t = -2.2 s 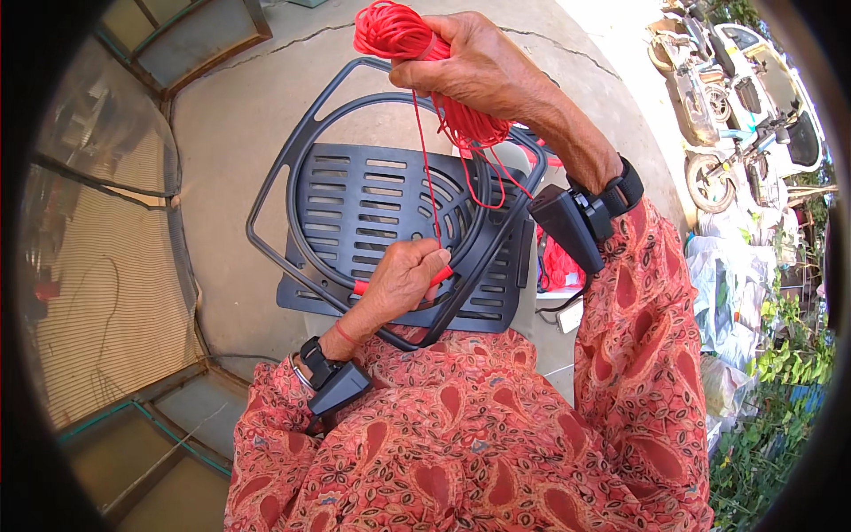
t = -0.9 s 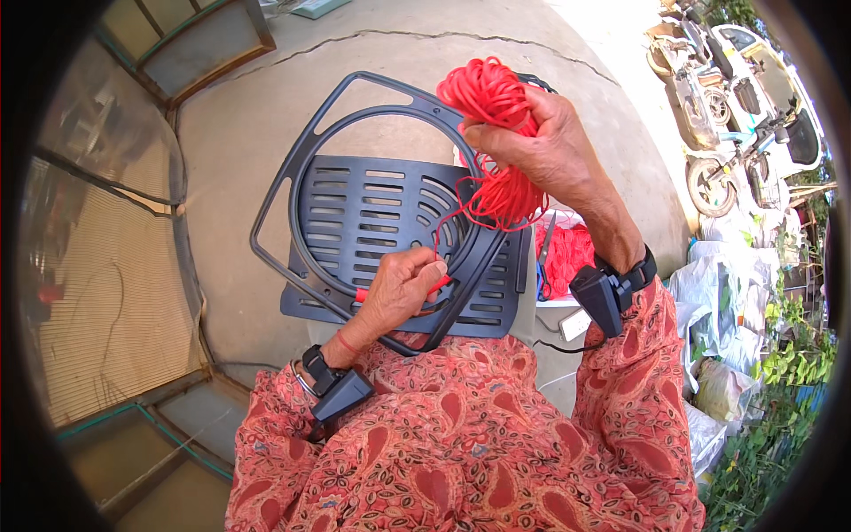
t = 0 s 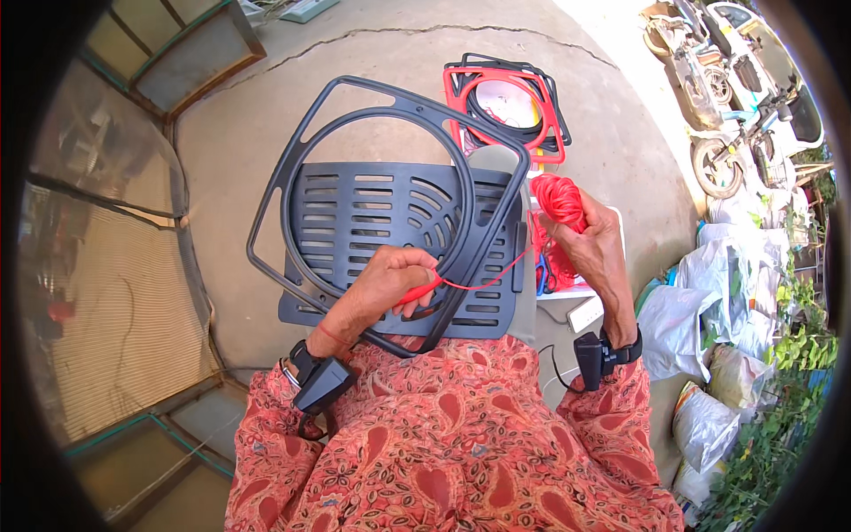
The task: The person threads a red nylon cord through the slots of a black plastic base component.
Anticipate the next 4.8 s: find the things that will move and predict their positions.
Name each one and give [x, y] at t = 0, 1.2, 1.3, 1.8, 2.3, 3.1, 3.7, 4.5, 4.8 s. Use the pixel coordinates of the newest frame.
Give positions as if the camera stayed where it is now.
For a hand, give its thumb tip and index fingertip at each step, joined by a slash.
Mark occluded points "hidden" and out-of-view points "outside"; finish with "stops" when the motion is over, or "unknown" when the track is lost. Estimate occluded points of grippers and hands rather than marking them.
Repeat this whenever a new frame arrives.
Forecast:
red nylon cord bundle: [558, 223] [521, 241] [521, 230] [507, 225] [503, 221] stops
left hand: [430, 276]/[436, 276] [437, 279]/[440, 278] [435, 281]/[437, 281] [432, 271]/[427, 296] [426, 259]/[428, 279] outside outside outside [400, 220]/[413, 214]
right hand: [547, 222]/[548, 193] [502, 247]/[501, 222] [503, 234]/[504, 210] [497, 225]/[499, 201] [497, 224]/[498, 208] [491, 225]/[494, 205] [491, 224]/[495, 208] [494, 224]/[503, 212] [490, 224]/[494, 205]

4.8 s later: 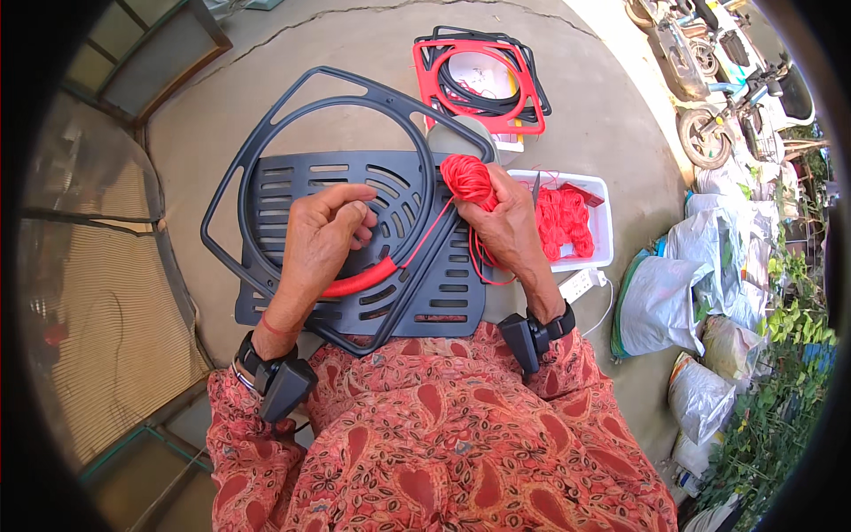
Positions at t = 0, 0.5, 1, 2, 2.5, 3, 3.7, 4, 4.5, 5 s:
red nylon cord bundle: [472, 196] [481, 198] [484, 195] [473, 194] [487, 203] [494, 231] [464, 209] [448, 207] [434, 214] [416, 200]
black plastic frame with ring: [342, 202] [343, 199] [344, 201] [347, 198] [337, 201] [322, 180] [315, 188] [323, 187] [328, 194] [342, 196]
left hand: [360, 207]/[375, 199] [390, 283]/[386, 256] [403, 257]/[408, 244] [442, 216]/[441, 224] [439, 222]/[437, 229] [439, 237]/[417, 242] [438, 243]/[413, 251] [439, 249]/[416, 255] [430, 252]/[411, 264] [437, 251]/[415, 264]
right hand: [461, 203]/[465, 182] [466, 203]/[469, 182] [466, 199]/[468, 179] [465, 202]/[469, 184] [467, 204]/[471, 178] [467, 233]/[485, 191] [455, 215]/[463, 186] [453, 208]/[453, 168] [433, 201]/[415, 172] [418, 209]/[420, 179]

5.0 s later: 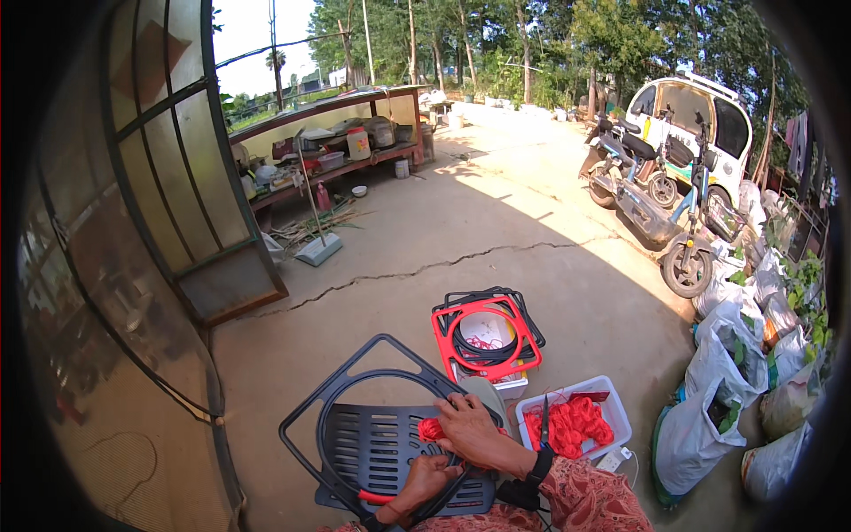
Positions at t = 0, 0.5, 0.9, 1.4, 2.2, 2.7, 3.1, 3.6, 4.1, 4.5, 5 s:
red nylon cord bundle: [441, 434] [407, 431] [566, 416] [625, 426] [459, 433] [450, 432] [450, 433] [508, 425] [598, 451] [537, 425] [469, 427]
left hand: [462, 467]/[447, 477] [458, 464]/[451, 442] [449, 455]/[444, 463] [453, 462]/[453, 459] [453, 470]/[450, 472] [452, 469]/[443, 475] [461, 472]/[450, 474] [452, 464]/[444, 467] [454, 465]/[451, 452] [457, 465]/[454, 459] [455, 466]/[449, 463]
right hand: [443, 439]/[443, 420] [406, 447]/[405, 426] [587, 391]/[554, 402] [643, 398]/[634, 396] [470, 442]/[458, 417] [457, 436]/[451, 419] [443, 433]/[441, 416] [525, 372]/[503, 388] [615, 411]/[602, 421] [540, 394]/[536, 396] [470, 437]/[471, 406]

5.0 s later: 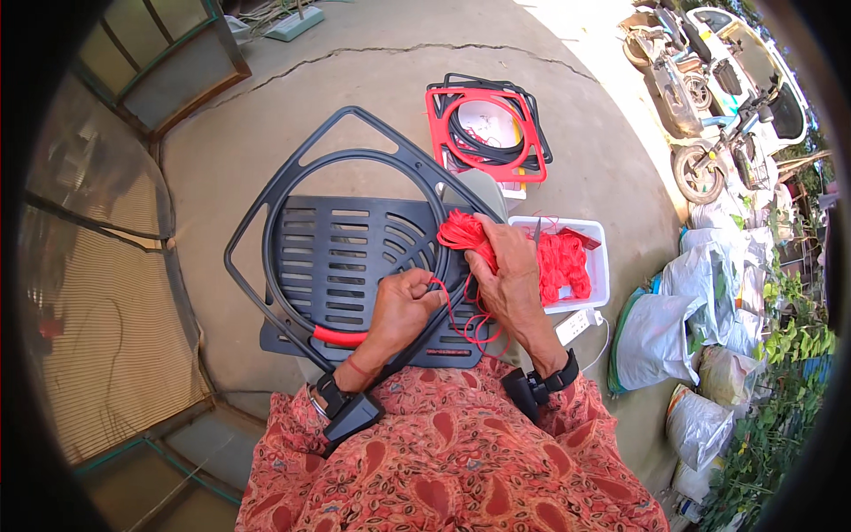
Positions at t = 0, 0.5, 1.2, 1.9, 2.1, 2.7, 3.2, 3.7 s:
red nylon cord bundle: [476, 243] [456, 242] [450, 253] [398, 242] [508, 257] [610, 341] [484, 303] [534, 316]
black plastic frame with ring: [358, 242] [338, 242] [354, 242] [360, 240] [355, 246] [358, 244] [355, 247] [362, 242]
left hand: [444, 293]/[437, 286] [441, 295]/[431, 287] [442, 297]/[432, 285] [444, 299]/[442, 285] [443, 290]/[440, 277] [443, 293]/[435, 267] stops
right hand: [475, 257]/[486, 214] [465, 248]/[459, 215] [463, 248]/[449, 208] [393, 236]/[384, 223] [544, 185]/[507, 189] [625, 303]/[613, 290] [472, 302]/[482, 286] [504, 311]/[511, 311]

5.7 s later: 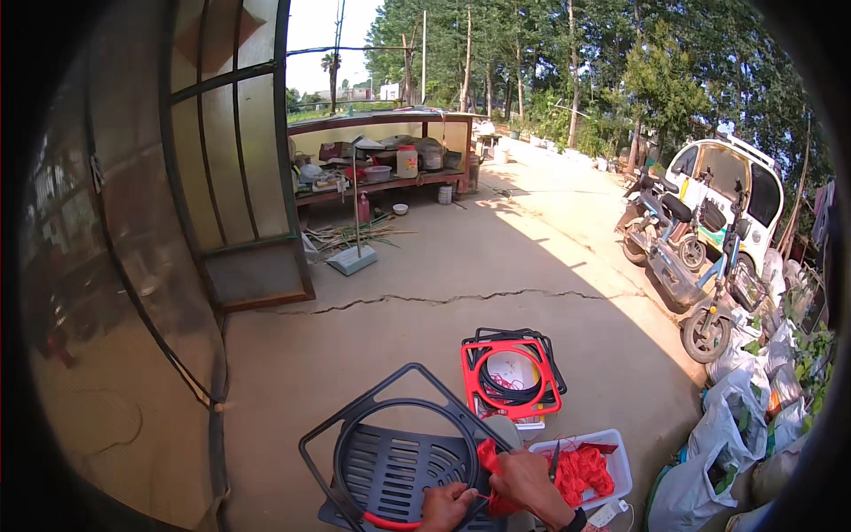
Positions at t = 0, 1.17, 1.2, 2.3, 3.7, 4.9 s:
red nylon cord bundle: [496, 472] [450, 451] [448, 448] [564, 480] [548, 482] [561, 511]
right hand: [496, 476]/[506, 468] [444, 468]/[446, 450] [445, 465]/[445, 449] [559, 465]/[565, 465] [540, 474]/[542, 469] [552, 504]/[559, 490]

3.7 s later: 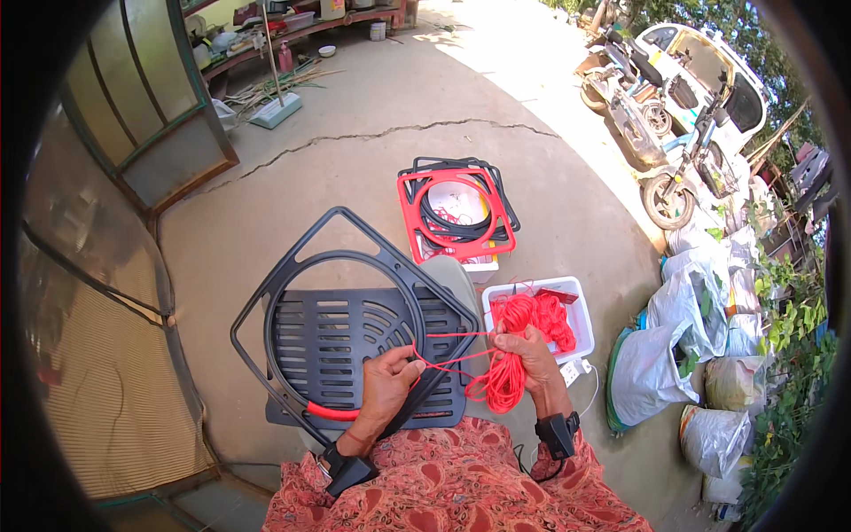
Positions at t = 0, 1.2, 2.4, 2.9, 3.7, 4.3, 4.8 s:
red nylon cord bundle: [509, 348] [527, 385] [420, 351] [415, 352] [572, 341] [539, 374] [460, 376]
right hand: [499, 339]/[501, 331] [516, 378]/[523, 357] [427, 337]/[424, 312] [404, 345]/[404, 327] [583, 320]/[571, 328] [528, 365]/[531, 362] [444, 388]/[449, 371]

